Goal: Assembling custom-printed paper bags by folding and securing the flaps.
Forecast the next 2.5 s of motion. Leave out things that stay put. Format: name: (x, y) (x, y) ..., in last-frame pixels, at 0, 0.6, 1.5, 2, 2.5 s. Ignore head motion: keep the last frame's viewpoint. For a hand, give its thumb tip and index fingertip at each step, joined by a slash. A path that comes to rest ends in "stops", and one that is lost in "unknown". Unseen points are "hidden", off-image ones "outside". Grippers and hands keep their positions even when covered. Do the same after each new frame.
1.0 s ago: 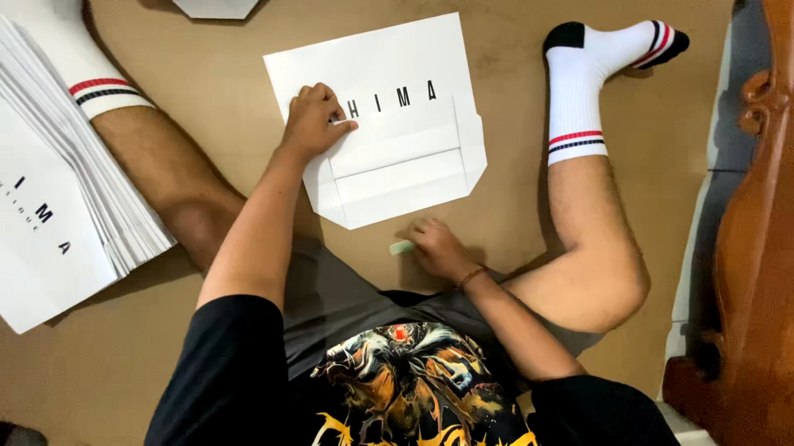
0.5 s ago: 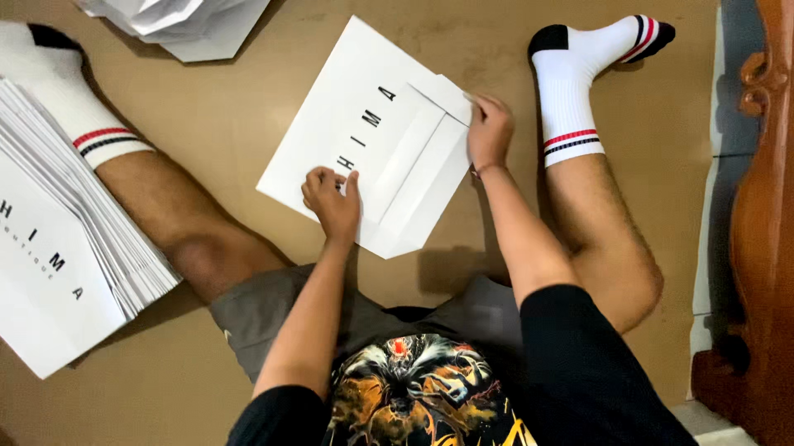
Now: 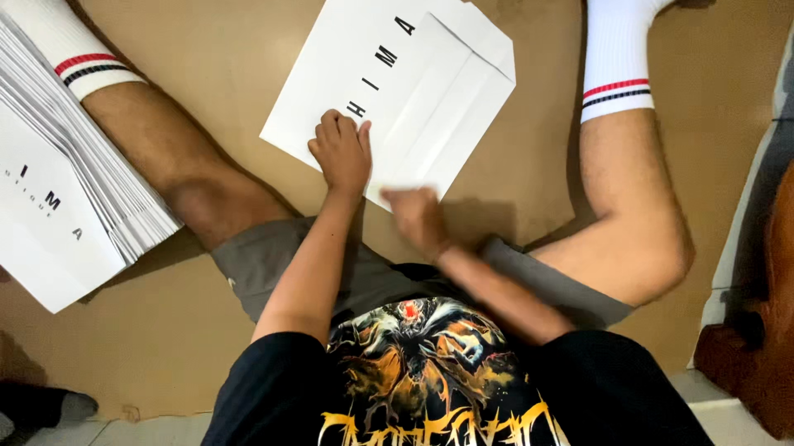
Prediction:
white SHIMA paper bag: (390, 84) (388, 111) (393, 103) (398, 91) (393, 90)
small pale green creasing tool: (510, 83) (520, 123) (530, 128) stops
left hand: (370, 125)/(352, 133) (360, 139)/(321, 88) (334, 224)/(317, 171) (334, 163)/(330, 133) (348, 161)/(336, 131)
right hand: (392, 201)/(387, 206) (527, 125)/(528, 111) (479, 185)/(484, 165) (466, 155)/(478, 143) (445, 160)/(439, 153)

